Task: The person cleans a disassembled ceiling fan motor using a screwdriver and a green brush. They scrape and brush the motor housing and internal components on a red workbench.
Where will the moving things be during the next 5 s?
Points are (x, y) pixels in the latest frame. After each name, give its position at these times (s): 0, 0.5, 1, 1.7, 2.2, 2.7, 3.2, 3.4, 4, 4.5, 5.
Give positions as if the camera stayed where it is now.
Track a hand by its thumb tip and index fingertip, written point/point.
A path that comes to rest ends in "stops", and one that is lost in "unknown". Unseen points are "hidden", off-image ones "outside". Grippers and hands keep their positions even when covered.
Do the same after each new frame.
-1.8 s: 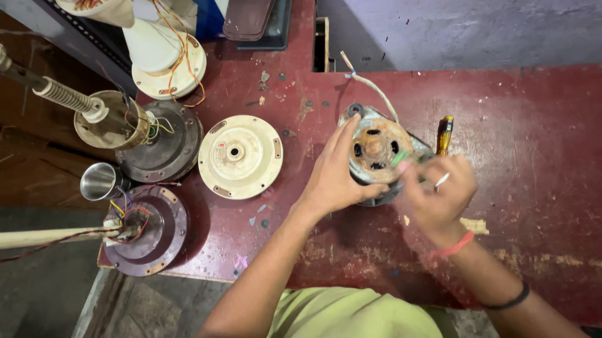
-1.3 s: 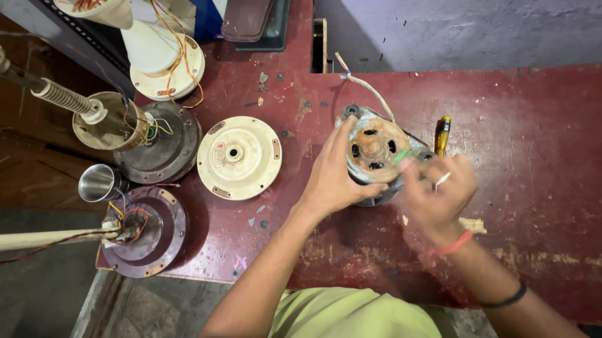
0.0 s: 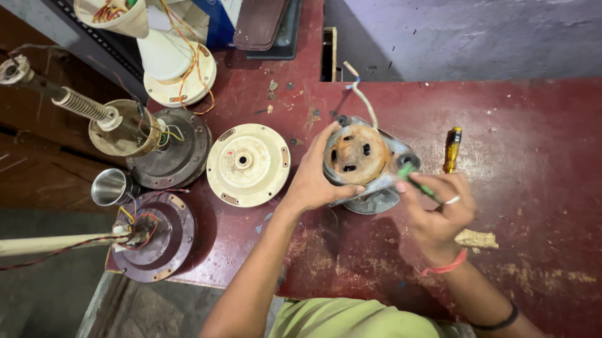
rusty metal fan motor with cable: (364, 162) (376, 169) (382, 168) stops
small green brush: (420, 183) (390, 184) (421, 170) (413, 181) (412, 179) (407, 182) (407, 184) (417, 170) (420, 167) (424, 166) (423, 161)
left hand: (361, 190)/(335, 122) (372, 204)/(364, 122) (379, 203)/(374, 123) (382, 201)/(378, 121) (384, 204)/(378, 123) (383, 204)/(377, 122) (391, 202)/(373, 122) (394, 200)/(369, 121) (394, 198)/(367, 121) (393, 200)/(367, 122) (384, 206)/(374, 125)
right hand: (398, 186)/(412, 181) (381, 191)/(384, 176) (406, 175)/(412, 175) (403, 185)/(418, 193) (403, 184)/(418, 198) (395, 186)/(402, 189) (397, 187)/(403, 180) (407, 173)/(409, 163) (409, 172)/(414, 176) (411, 169)/(417, 174) (410, 168)/(415, 168)

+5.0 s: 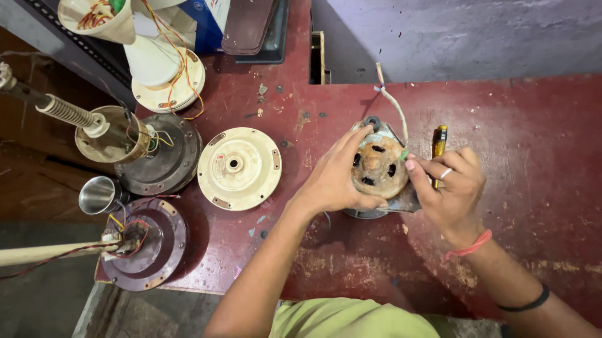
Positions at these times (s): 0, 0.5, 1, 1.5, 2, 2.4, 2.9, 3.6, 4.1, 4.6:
small green brush: (417, 162) (408, 177) (397, 179) (390, 197) (384, 168) (391, 159) (385, 168) hidden hidden hidden
left hand: (380, 208)/(368, 128) (386, 209)/(367, 129) (378, 211)/(359, 133) (372, 207)/(358, 134) (373, 208)/(359, 135) (379, 213)/(356, 134) (384, 216)/(363, 132) (399, 221)/(372, 136) (397, 216)/(370, 134) (391, 209)/(363, 132)
right hand: (405, 169)/(409, 169) (396, 185)/(399, 176) (402, 192)/(389, 173) (367, 202)/(363, 183) (364, 176)/(362, 164) (369, 158)/(373, 151) (370, 170)/(370, 159) (395, 154)/(402, 159) (377, 173)/(381, 164) (374, 171)/(384, 177)

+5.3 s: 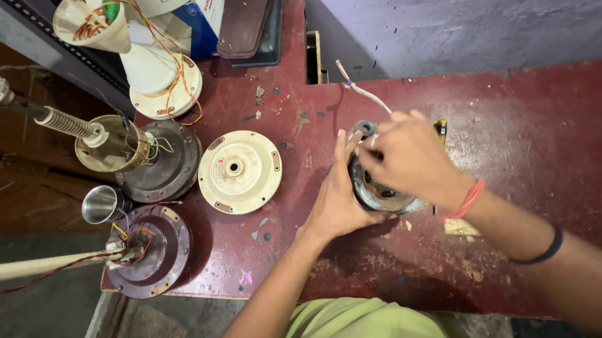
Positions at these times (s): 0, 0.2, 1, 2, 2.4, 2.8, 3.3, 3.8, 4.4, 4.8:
rusty metal fan motor with cable: (382, 173) (383, 174) (377, 167) (375, 167) (376, 166) (375, 164) (363, 162) (361, 161) (366, 163) (371, 164)
small green brush: (377, 153) (390, 143) (389, 192) (409, 182) (402, 190) (418, 172) (394, 179) (440, 201) (427, 212) (427, 212)
yellow screwdriver with black tape: (441, 134) (441, 134) (441, 134) (441, 134) (441, 134) (441, 134) (441, 134) (441, 134) (441, 134) (499, 133)
left hand: (392, 214)/(339, 125) (390, 216)/(343, 127) (376, 202)/(347, 127) (379, 202)/(351, 133) (380, 200)/(352, 129) (377, 199)/(352, 128) (361, 188)/(332, 129) (356, 186)/(328, 128) (382, 178)/(351, 113) (379, 171)/(385, 161)
right hand: (366, 149)/(374, 147) (370, 148)/(376, 147) (377, 201)/(372, 187) (397, 180)/(400, 176) (389, 184)/(395, 186) (398, 176)/(407, 190) (378, 180)/(379, 173) (428, 194)/(435, 184) (437, 194)/(445, 192) (449, 178)/(448, 175)

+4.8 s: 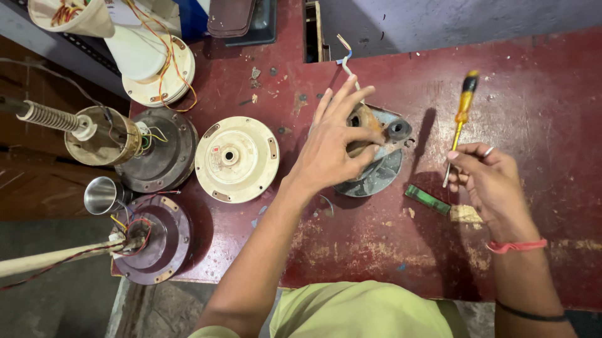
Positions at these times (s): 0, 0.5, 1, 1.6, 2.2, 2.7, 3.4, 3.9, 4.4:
yellow screwdriver with black tape: (460, 122) (493, 96) (437, 125) (451, 109) (459, 110) (429, 138) (424, 179) (429, 150) (423, 234)
left hand: (371, 154)/(378, 143) (363, 115)/(350, 88) (362, 116)/(352, 97) (358, 117)/(349, 99) (357, 118)/(348, 100) (358, 118)/(350, 99) (379, 163)/(366, 79) (354, 136)/(338, 102) (355, 137)/(330, 106)
right hand: (454, 157)/(454, 154) (425, 133)/(447, 126) (383, 154)/(388, 149) (392, 139)/(394, 135) (388, 138)/(392, 140) (379, 155)/(385, 151) (397, 157)/(411, 162) (416, 125)/(425, 142) (412, 169)/(401, 161)

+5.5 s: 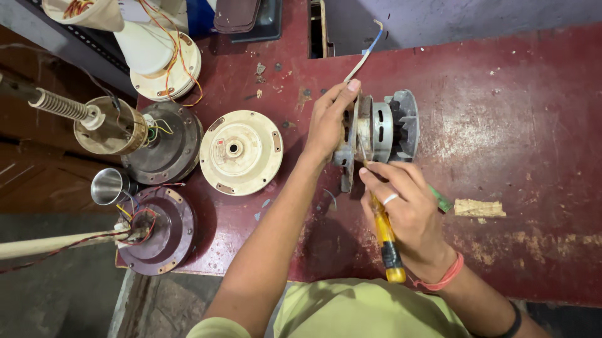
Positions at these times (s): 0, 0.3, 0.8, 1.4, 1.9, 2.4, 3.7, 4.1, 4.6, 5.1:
yellow screwdriver with black tape: (380, 213) (377, 207) (377, 182) (381, 192) (377, 181) (376, 168) (375, 165) (380, 186) (379, 175) (382, 185)
right hand: (369, 194)/(366, 170) (363, 179)/(362, 159) (364, 159)/(364, 144) (367, 154)/(366, 140) (363, 155)/(364, 143) (367, 154)/(367, 141) (364, 150)/(364, 136) (368, 154)/(367, 140) (367, 155)/(368, 145) (368, 147)/(370, 144)

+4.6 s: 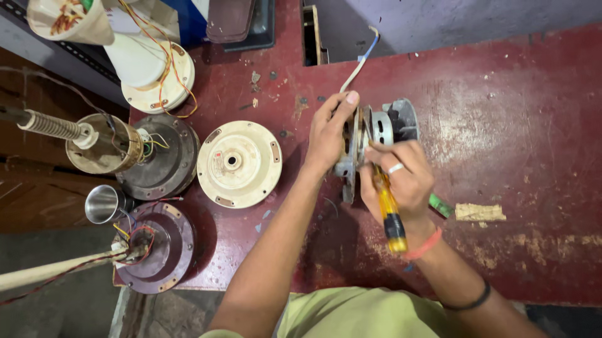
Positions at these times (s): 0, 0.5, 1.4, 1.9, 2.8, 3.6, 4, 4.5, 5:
yellow screwdriver with black tape: (382, 185) (385, 195) (386, 194) (384, 178) (380, 180) (388, 198) (383, 178) (389, 204) (380, 210)
left hand: (353, 98)/(359, 101) (352, 96)/(358, 98) (354, 97)/(358, 99) (353, 98)/(359, 102) (353, 98)/(358, 102) (352, 98)/(358, 100) (351, 104)/(357, 107) (351, 100)/(356, 100) (348, 121)/(353, 116)
right hand: (368, 166)/(370, 156) (369, 157)/(371, 154) (370, 158)/(370, 152) (368, 150)/(369, 144) (370, 162)/(371, 152) (371, 158)/(370, 151) (374, 159)/(374, 153) (373, 166)/(370, 158) (368, 188)/(368, 178)

